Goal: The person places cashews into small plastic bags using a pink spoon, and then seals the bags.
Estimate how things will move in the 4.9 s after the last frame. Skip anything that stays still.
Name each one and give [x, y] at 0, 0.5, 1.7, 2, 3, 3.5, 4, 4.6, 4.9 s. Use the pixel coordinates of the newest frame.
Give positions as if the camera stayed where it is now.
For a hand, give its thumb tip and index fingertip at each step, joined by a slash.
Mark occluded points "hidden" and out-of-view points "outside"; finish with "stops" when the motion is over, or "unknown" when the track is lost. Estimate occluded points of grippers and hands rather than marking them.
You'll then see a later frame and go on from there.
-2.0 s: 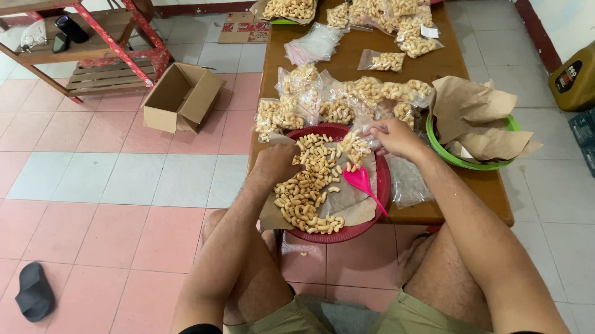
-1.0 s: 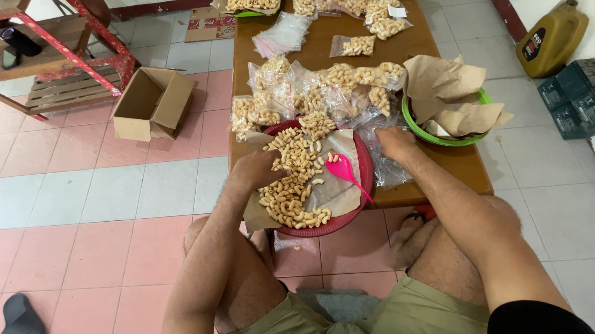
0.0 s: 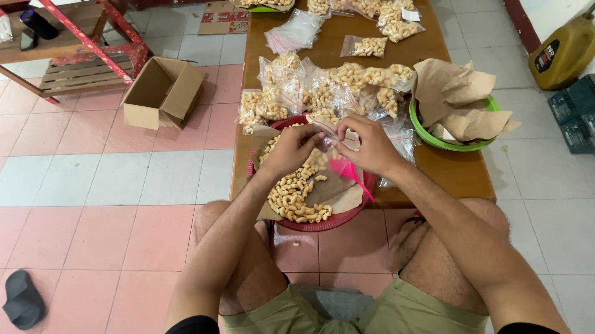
small clear zip bag: [327, 146] [319, 144] [321, 154] [321, 136] [324, 140] [320, 144] [325, 148] [333, 126] [323, 133]
left hand: [326, 137]/[328, 140] [334, 148]/[334, 136] [329, 138]/[317, 135] [339, 153]/[319, 100] [327, 160]/[320, 114] [320, 163]/[317, 124] [321, 169]/[328, 125] [283, 131]/[287, 112] [315, 137]/[315, 113]
right hand: [337, 145]/[345, 141] [329, 142]/[330, 128] [329, 139]/[330, 135] [333, 134]/[339, 130] [319, 146]/[330, 132] [316, 163]/[315, 150] [325, 159]/[330, 137] [339, 146]/[343, 111] [336, 153]/[335, 118]

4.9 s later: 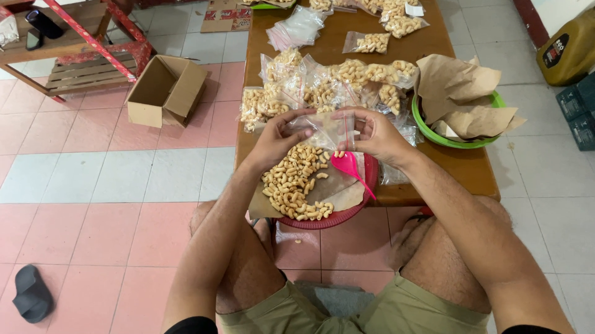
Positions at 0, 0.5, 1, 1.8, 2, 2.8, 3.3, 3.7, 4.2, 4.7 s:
pink plastic spoon: [346, 163] [346, 163] [346, 163] [333, 146] [323, 149] [301, 136] [309, 95] [348, 146] [307, 144] [300, 120]
small clear zip bag: [324, 130] [324, 120] [310, 133] [293, 135] [293, 137] [295, 134] [293, 117] [290, 123] [278, 123] [282, 128]
left hand: [315, 134]/[316, 110] [288, 108]/[296, 105] [316, 151]/[304, 121] [302, 154]/[286, 123] [301, 155]/[286, 124] [306, 152]/[290, 125] [310, 125]/[290, 104] [301, 138]/[282, 108] [289, 137]/[271, 109] [288, 145]/[273, 120]
right hand: [337, 150]/[335, 115] [340, 144]/[340, 107] [337, 135]/[336, 130] [359, 146]/[355, 147] [342, 152]/[341, 151] [332, 144]/[326, 139] [360, 107]/[346, 94] [373, 144]/[370, 149] [325, 148]/[319, 147] [329, 130]/[321, 120]

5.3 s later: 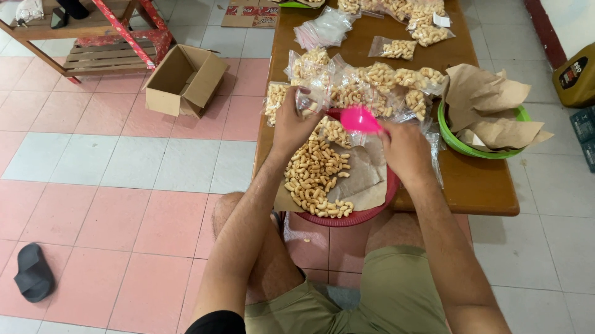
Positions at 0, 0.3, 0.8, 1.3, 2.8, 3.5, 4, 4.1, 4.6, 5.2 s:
pink plastic spoon: [359, 120] [354, 172] [352, 174] [352, 174] [352, 174] [352, 174] [369, 163] [373, 157] [349, 156] [359, 117]
small clear zip bag: [310, 104] [307, 105] [316, 104] [319, 102] [327, 104] [332, 112] [330, 120] [328, 118] [323, 120] [327, 125]
clear bag filled with cashews: [334, 133] [334, 133] [338, 132] [376, 90] [379, 86] [381, 95] stops
left hand: [328, 109]/[311, 92] [326, 108]/[308, 91] [334, 109]/[317, 92] [332, 111]/[316, 90] [337, 116]/[321, 89] [335, 127]/[329, 101] [333, 133]/[327, 107] [328, 130]/[323, 103] [324, 134]/[318, 106] [332, 141]/[322, 114]
right hand: [378, 139]/[373, 131] [372, 167]/[370, 165] [355, 137]/[354, 130] [376, 89]/[373, 80] [379, 75]/[383, 62] [387, 170]/[385, 158] [395, 167]/[388, 164] [397, 161]/[391, 157] [371, 167]/[366, 164] [389, 135]/[384, 124]

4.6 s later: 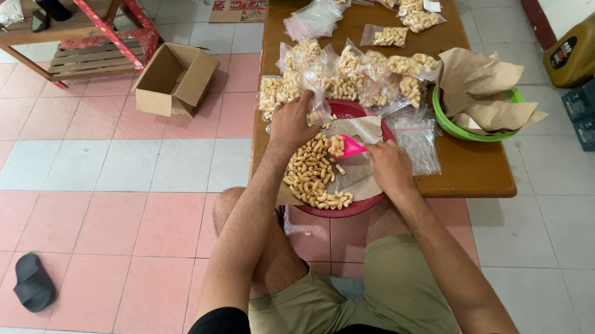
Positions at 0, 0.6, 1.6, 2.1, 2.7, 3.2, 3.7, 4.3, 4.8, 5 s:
pink plastic spoon: [346, 147] [355, 106] [337, 160] [358, 115] [364, 128] [335, 145] [356, 100] [372, 145] [335, 163] [347, 146]
small clear zip bag: [318, 111] [322, 116] [307, 100] [324, 120] [313, 105] [313, 105] [325, 113] [316, 106] stops
left hand: [319, 126]/[312, 97] [328, 133]/[317, 106] [326, 100]/[315, 87] [331, 139]/[322, 113] [329, 112]/[319, 94] [331, 115]/[319, 97] [335, 130]/[323, 109] [332, 115]/[319, 97] [335, 115]/[321, 98] [334, 121]/[320, 102]
right hand: [368, 157]/[363, 154] [385, 123]/[379, 112] [354, 164]/[350, 157] [388, 131]/[381, 120] [392, 141]/[386, 136] [357, 153]/[351, 150] [388, 120]/[382, 106] [394, 149]/[389, 146] [354, 165]/[348, 163] [372, 153]/[365, 149]

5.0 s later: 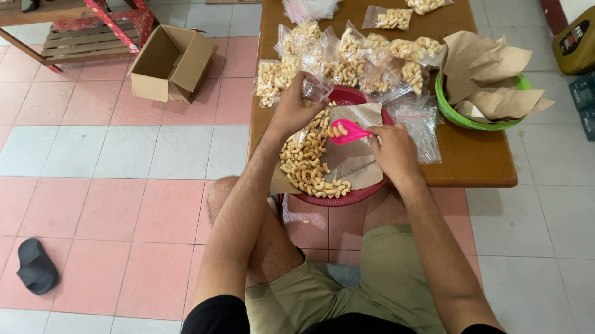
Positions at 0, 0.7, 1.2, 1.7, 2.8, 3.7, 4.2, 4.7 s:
pink plastic spoon: [347, 132] [375, 96] [335, 145] [352, 110] [372, 166] [350, 97] [378, 142] [341, 163]
small clear zip bag: [315, 92] [318, 92] [318, 93] [316, 100] [311, 96] [320, 108] [308, 96] [311, 96]
left hand: [334, 105]/[319, 85] [336, 102]/[326, 81] [338, 104]/[325, 80] [331, 115]/[315, 93] [326, 90]/[318, 76] [335, 127]/[329, 100] [326, 98]/[318, 76] [329, 104]/[321, 80]
right hand: [372, 139]/[365, 135] [399, 115]/[395, 101] [356, 151]/[350, 148] [383, 124]/[376, 114] [394, 154]/[390, 161] [388, 106]/[377, 94] [405, 140]/[399, 141] [368, 158]/[361, 157]

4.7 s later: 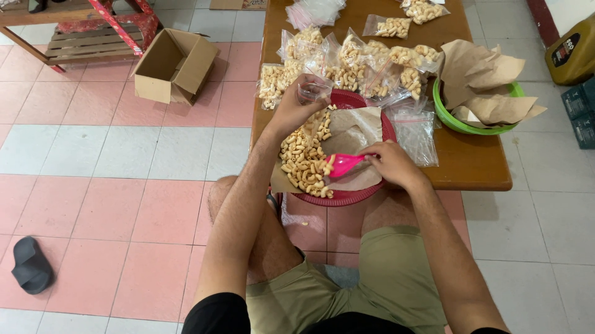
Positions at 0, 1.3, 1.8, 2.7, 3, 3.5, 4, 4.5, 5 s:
pink plastic spoon: [341, 164] [338, 169] [353, 121] [336, 175] [337, 153] [344, 95] [365, 134] [337, 155] [354, 103]
small clear zip bag: [313, 97] [314, 98] [318, 109] [311, 103] [309, 108] [317, 118] [304, 105] [308, 104] [320, 115]
left hand: [331, 105]/[324, 83] [333, 100]/[324, 79] [330, 124]/[321, 99] [327, 111]/[322, 90] [329, 114]/[321, 94] [328, 133]/[323, 111] [319, 107]/[313, 84] [323, 108]/[317, 85] [333, 130]/[328, 108]
right hand: [368, 159]/[360, 159] [359, 161]/[354, 160] [386, 125]/[379, 121] [361, 166]/[353, 163] [365, 152]/[359, 150] [382, 106]/[372, 95] [391, 139]/[385, 132] [360, 159]/[354, 155] [389, 120]/[380, 106]

